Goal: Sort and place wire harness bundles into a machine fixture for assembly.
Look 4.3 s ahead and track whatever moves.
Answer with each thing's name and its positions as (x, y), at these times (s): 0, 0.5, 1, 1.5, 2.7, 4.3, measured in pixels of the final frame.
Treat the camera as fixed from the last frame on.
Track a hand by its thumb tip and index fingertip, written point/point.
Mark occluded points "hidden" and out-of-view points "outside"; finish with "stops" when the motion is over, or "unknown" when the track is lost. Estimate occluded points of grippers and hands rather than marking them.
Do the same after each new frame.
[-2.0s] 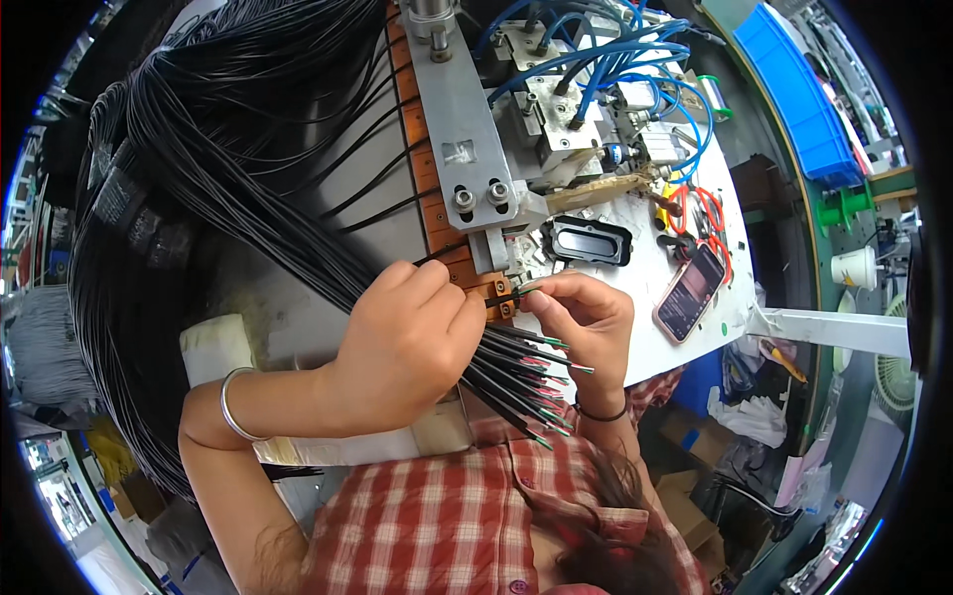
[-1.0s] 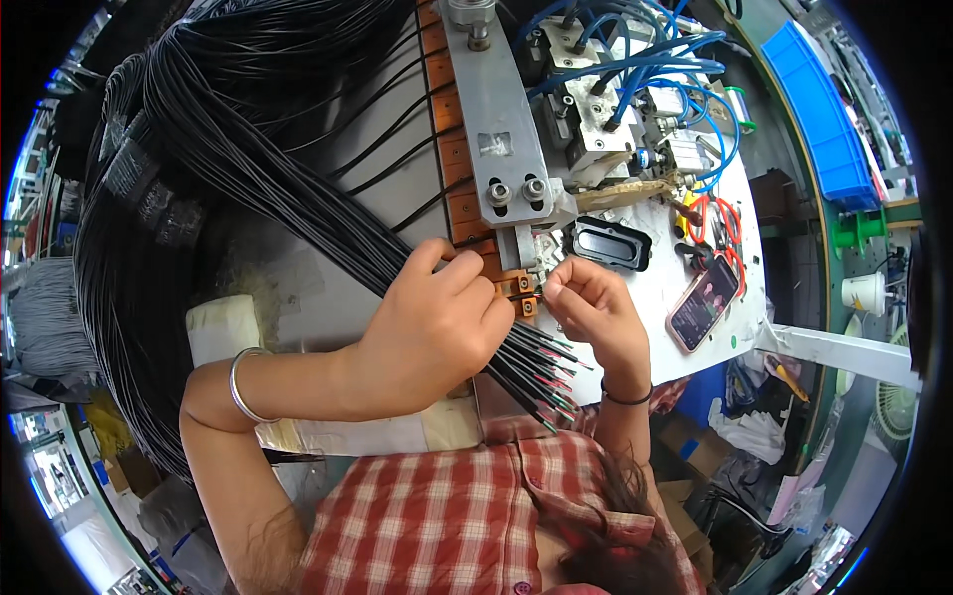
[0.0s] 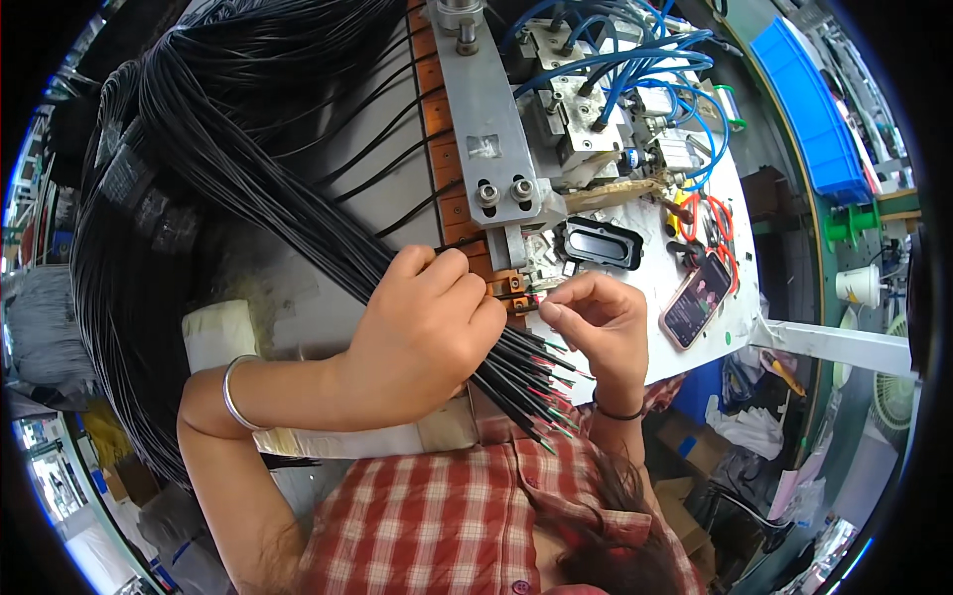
bundle of black cables: (334, 245) (336, 242) (333, 246) (325, 259) (386, 321) (332, 246)
left hand: (458, 339)/(479, 311) (471, 336)/(479, 308) (471, 337)/(473, 319) (463, 374)/(486, 344) outside unknown
right hand: (543, 308)/(548, 301) (547, 281)/(547, 290) (540, 282)/(540, 292) (569, 266)/(553, 260) (403, 377)/(397, 364) (424, 344)/(415, 339)

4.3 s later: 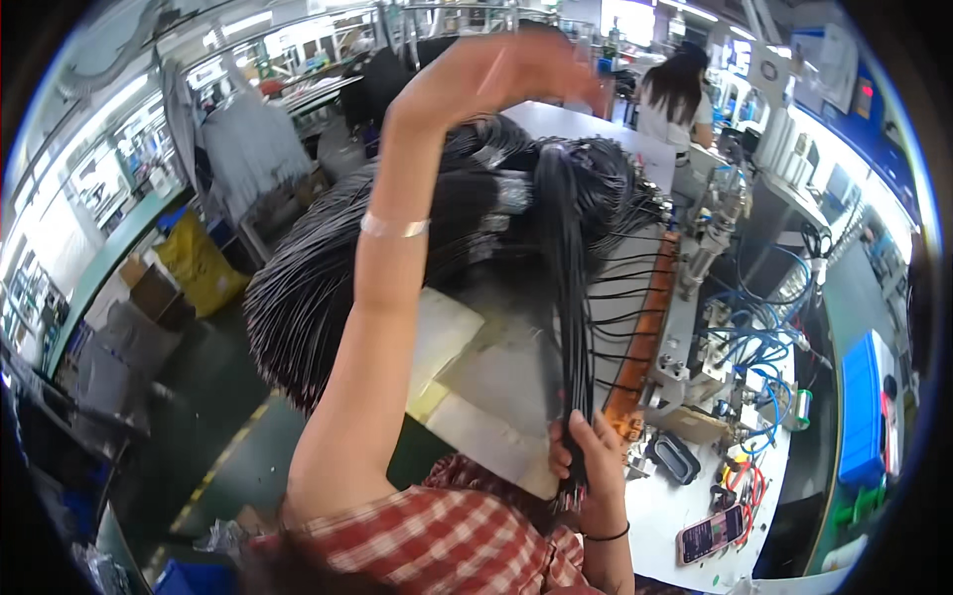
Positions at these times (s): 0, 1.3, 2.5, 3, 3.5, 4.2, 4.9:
bundle of black cables: (573, 335) (490, 276) stops
left hand: (529, 78)/(572, 75) (389, 144)/(416, 194) (361, 159)/(380, 184) (372, 156)/(386, 173) (376, 135)/(384, 147) (406, 129)/(408, 134) (427, 124)/(435, 123)
right hand: (575, 414)/(567, 412) (375, 359)/(410, 241) (410, 307)/(434, 205) (380, 305)/(448, 215) (382, 281)/(431, 192) (497, 272)/(493, 224) (428, 381)/(434, 303)

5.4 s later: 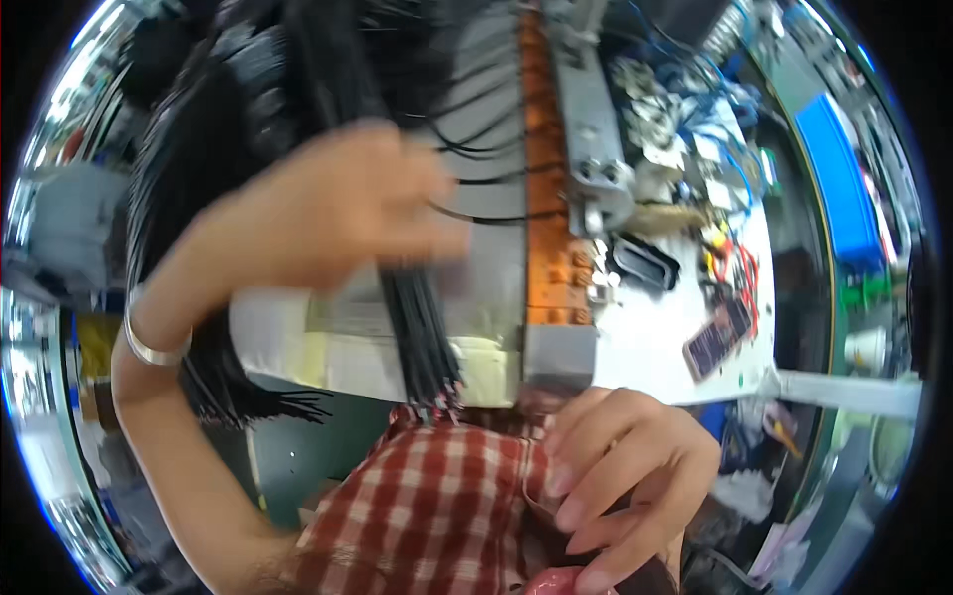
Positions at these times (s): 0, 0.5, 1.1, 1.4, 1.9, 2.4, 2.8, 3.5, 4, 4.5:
bundle of black cables: (405, 290) (439, 204) (450, 175) (445, 180) (444, 178) (449, 181) (455, 180) (446, 181) (440, 181) (451, 182)
left hand: (388, 212)/(440, 210) (471, 248)/(495, 230) (530, 290)/(561, 257) (528, 291)/(550, 263) (526, 299)/(548, 272) (531, 299)/(544, 280) (540, 294)/(546, 280) (526, 289)/(539, 269) (527, 289)/(544, 266) (535, 297)/(547, 281)
right hand: (567, 539)/(575, 546) (656, 327)/(649, 328) (607, 286)/(609, 275) (605, 286)/(601, 282) (601, 297)/(597, 293) (601, 292)/(605, 288) (600, 283)/(604, 290) (603, 279)/(604, 272) (599, 286)/(599, 277) (603, 283)/(604, 286)

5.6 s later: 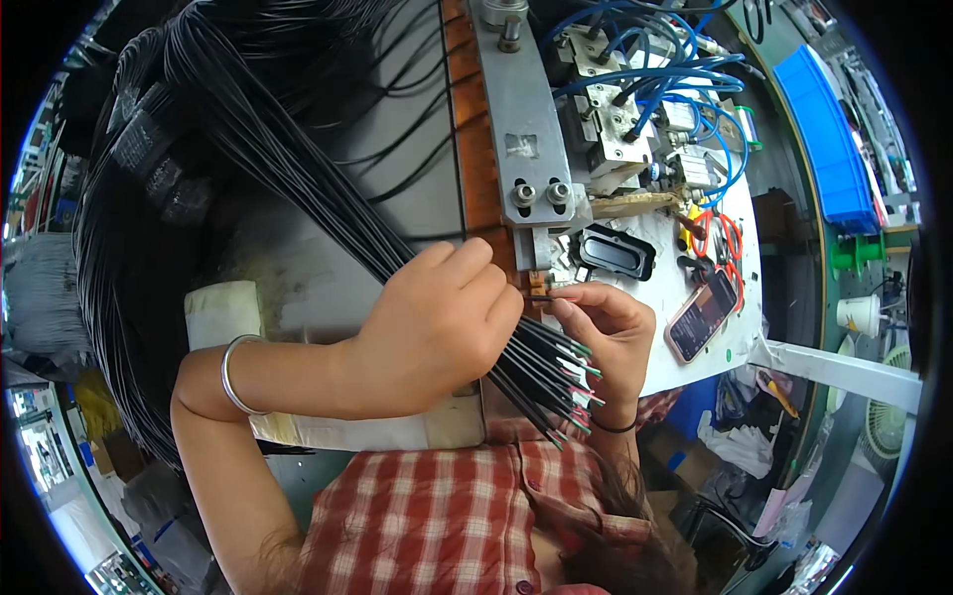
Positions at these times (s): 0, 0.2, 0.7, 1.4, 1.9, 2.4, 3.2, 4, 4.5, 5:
left hand: (484, 328)/(503, 293) (487, 332)/(504, 301) (491, 330)/(501, 306) (492, 333)/(512, 300) (483, 330)/(493, 310) (484, 334)/(498, 304) (484, 328)/(490, 314) (485, 333)/(510, 293) (490, 330)/(500, 313) (488, 332)/(493, 318)
right hand: (558, 305)/(558, 294) (554, 328)/(551, 317) (562, 288)/(561, 292) (568, 298)/(569, 302) (557, 290)/(557, 299) (567, 301)/(570, 292) (561, 289)/(564, 296) (567, 300)/(568, 293) (564, 308)/(567, 303) (564, 290)/(565, 300)

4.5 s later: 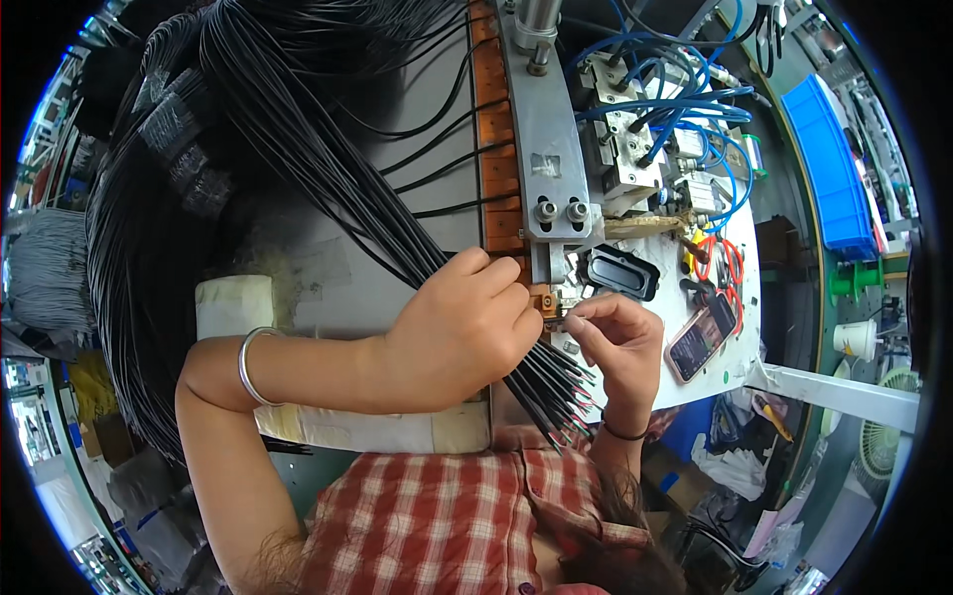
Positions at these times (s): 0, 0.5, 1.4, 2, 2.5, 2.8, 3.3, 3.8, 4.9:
right hand: (570, 322)/(573, 317) (570, 305)/(570, 314) (573, 311)/(576, 301) (574, 308)/(573, 314) (567, 304)/(567, 303) (572, 313)/(573, 302) (568, 323)/(571, 321) (572, 303)/(571, 314) (584, 319)/(583, 316)

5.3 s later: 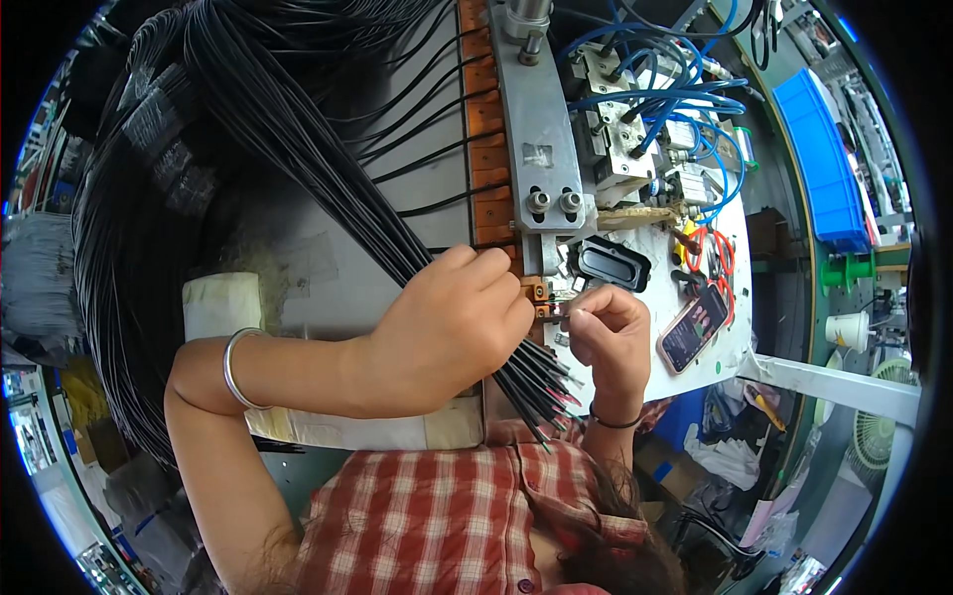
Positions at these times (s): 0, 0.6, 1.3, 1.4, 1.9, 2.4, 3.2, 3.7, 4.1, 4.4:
left hand: (485, 333)/(490, 326) (477, 335)/(480, 328) (485, 330)/(492, 314) (487, 335)/(496, 319) (484, 330)/(490, 319) (487, 332)/(492, 321) (483, 333)/(496, 318) (467, 334)/(502, 300) (467, 332)/(491, 315) (471, 331)/(484, 320)
right hand: (572, 310)/(573, 315) (562, 294)/(565, 308) (566, 304)/(570, 294) (567, 308)/(569, 299) (564, 318)/(563, 311) (563, 293)/(562, 306) (569, 299)/(572, 307) (630, 319)/(636, 307) (569, 298)/(569, 295) (557, 318)/(557, 315)

